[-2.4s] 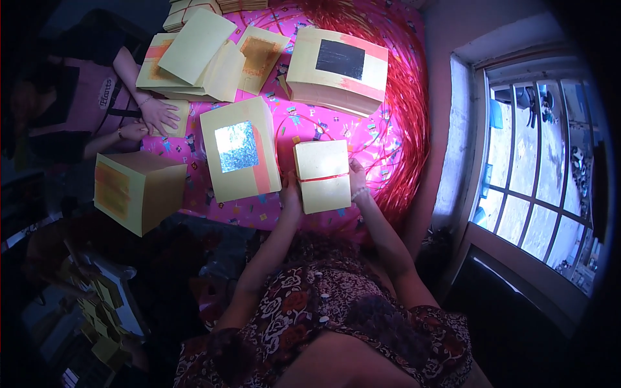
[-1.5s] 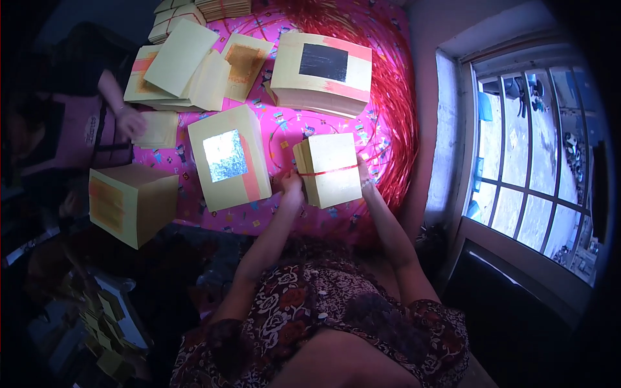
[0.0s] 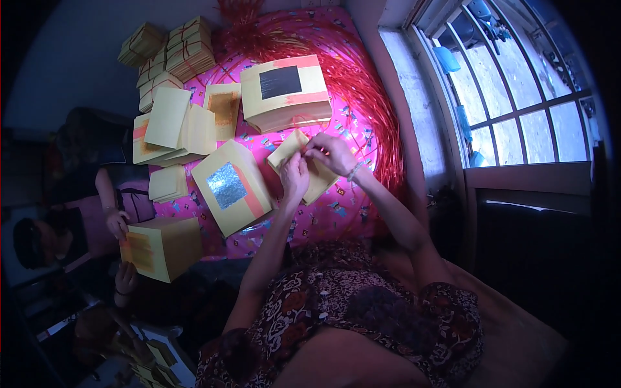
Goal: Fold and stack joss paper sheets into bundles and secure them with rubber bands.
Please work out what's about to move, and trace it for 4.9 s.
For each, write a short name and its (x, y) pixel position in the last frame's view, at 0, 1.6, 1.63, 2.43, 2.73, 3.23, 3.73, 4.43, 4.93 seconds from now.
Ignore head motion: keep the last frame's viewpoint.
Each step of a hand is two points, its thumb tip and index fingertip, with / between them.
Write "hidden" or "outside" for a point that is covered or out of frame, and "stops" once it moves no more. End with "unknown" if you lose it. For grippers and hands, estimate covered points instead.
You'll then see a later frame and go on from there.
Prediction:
bundle of folded yellow joss paper: (303, 167) (302, 167) (303, 167) (298, 172) (296, 173) (298, 177) (314, 172) (313, 176) (316, 178)
red tying ribbon: (304, 155) (300, 162) (302, 162) (297, 169) (296, 170) (298, 175) (316, 162) (308, 165) (319, 165)
left hand: (302, 158)/(301, 156) (275, 138)/(281, 139) (274, 137)/(280, 138) (270, 146)/(269, 150) (280, 143)/(279, 148) (285, 149)/(288, 153) (284, 138)/(292, 141) (288, 169)/(291, 164) (318, 171)/(322, 168)
right hand: (310, 155)/(309, 150) (329, 193)/(326, 200) (328, 193)/(326, 200) (322, 193)/(319, 200) (323, 193)/(319, 196) (325, 192)/(322, 196) (353, 162)/(353, 167) (348, 169)/(352, 173) (340, 176)/(346, 173)

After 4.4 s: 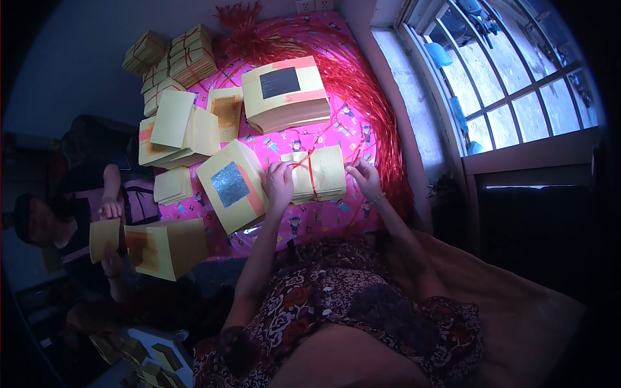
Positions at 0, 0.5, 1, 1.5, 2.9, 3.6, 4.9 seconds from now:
red tying ribbon: (310, 163) (320, 162) (314, 163) (321, 163) (325, 174) (332, 164) (333, 169)
left hand: (290, 167)/(293, 162) (319, 168)/(323, 165) (327, 171)/(321, 171) (331, 166)/(335, 162) (323, 176)/(322, 176) (336, 166)/(333, 163) (340, 171)/(338, 170)
right hand: (349, 166)/(353, 170) (341, 172)/(347, 169) (322, 170)/(322, 162) (337, 173)/(341, 171) (351, 170)/(353, 166) (344, 171)/(348, 165) (345, 175)/(348, 174)

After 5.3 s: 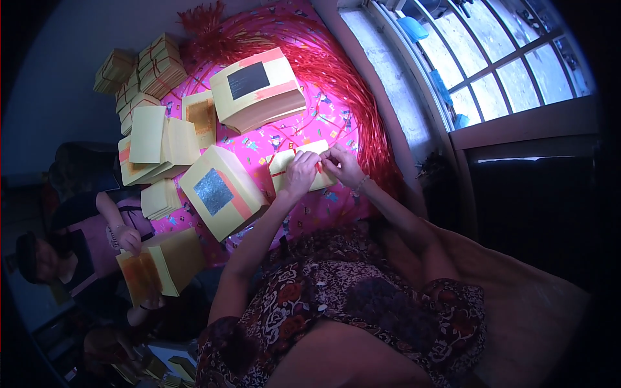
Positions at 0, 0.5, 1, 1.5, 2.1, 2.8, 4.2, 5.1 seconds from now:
bundle of folded yellow joss paper: (302, 167) (302, 167) (304, 168) (298, 170) (301, 170) (294, 155) (295, 167) (304, 165)
red tying ribbon: (314, 163) (312, 160) (308, 164) (297, 169) (300, 169) (293, 156) (294, 167) (302, 165)
left hand: (315, 165)/(317, 161) (314, 163)/(318, 159) (310, 168)/(308, 167) (309, 182)/(305, 170) (310, 188)/(295, 167) (288, 167)/(272, 155) (275, 155)/(267, 155) (258, 164)/(276, 164)
right hand: (325, 161)/(324, 157) (324, 156)/(321, 155) (329, 162)/(330, 154) (314, 134)/(307, 124) (300, 28)/(306, 24) (320, 164)/(322, 142) (307, 139)/(317, 127) (339, 145)/(332, 143)

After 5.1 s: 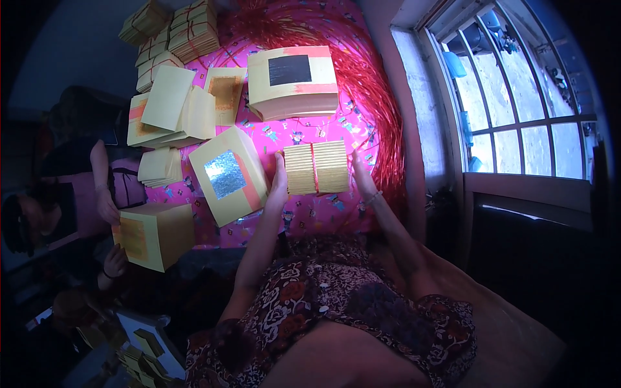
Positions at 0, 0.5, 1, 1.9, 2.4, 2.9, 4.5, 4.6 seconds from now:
bundle of folded yellow joss paper: (315, 168) (314, 167) (262, 93) (232, 70) (206, 72) (205, 61) stops
red tying ribbon: (314, 168) (311, 167) (241, 106) (223, 63) (193, 65) stops
left hand: (269, 157)/(284, 160) (272, 157)/(287, 159) (213, 114)/(237, 100) (206, 82)/(216, 69) (205, 89)/(215, 82) (227, 145)/(230, 137) (247, 212)/(239, 204) (247, 212)/(239, 204)
right hand: (352, 155)/(344, 151) (343, 159)/(331, 157) (288, 79)/(277, 48) (189, 37)/(209, 40) (192, 43)/(194, 38) (274, 128)/(268, 125) (264, 200)/(264, 193) (263, 200)/(263, 192)

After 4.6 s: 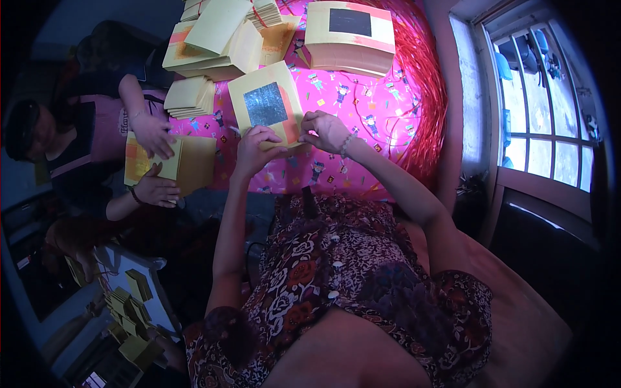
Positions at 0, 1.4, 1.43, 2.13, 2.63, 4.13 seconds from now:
yellow joss paper sheets with silver foil: (266, 106) (265, 106) (265, 104) (262, 93) stops
left hand: (283, 151)/(277, 141) (253, 138)/(250, 126) (250, 134)/(248, 123) (246, 113)/(233, 103) (246, 114)/(226, 98) (261, 110)/(250, 109)
right hand: (303, 142)/(305, 134) (300, 121)/(304, 120) (299, 118)/(303, 118) (293, 97)/(302, 101) (293, 101)/(303, 104) (292, 98)/(296, 95)

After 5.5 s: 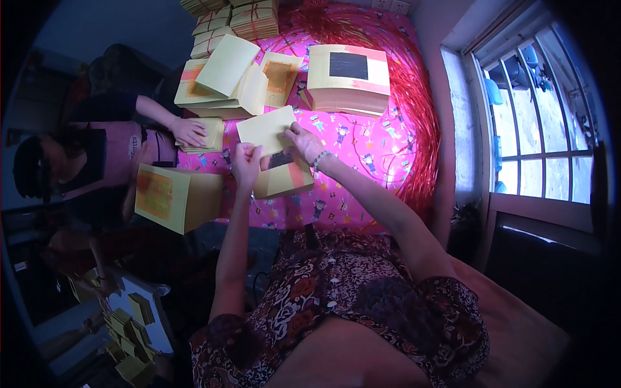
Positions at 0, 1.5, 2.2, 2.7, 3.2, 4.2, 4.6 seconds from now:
yellow joss paper sheets with silver foil: (269, 132) (343, 156) stops
yellow joss paper sheets with silver foil: (279, 162) (273, 148) (274, 147) (273, 147) (273, 147) (273, 146) (268, 142)
left hand: (262, 149)/(249, 147) (292, 193)/(283, 175) (292, 190)/(283, 177) (290, 190)/(282, 180) (287, 186)/(281, 179) (282, 189)/(277, 173) (254, 161)/(250, 157)
right hand: (286, 149)/(288, 139) (354, 155)/(360, 143) (311, 182)/(311, 173) (309, 180)/(312, 172) (312, 181)/(310, 171) (306, 173)/(310, 166) (298, 160)/(302, 147)

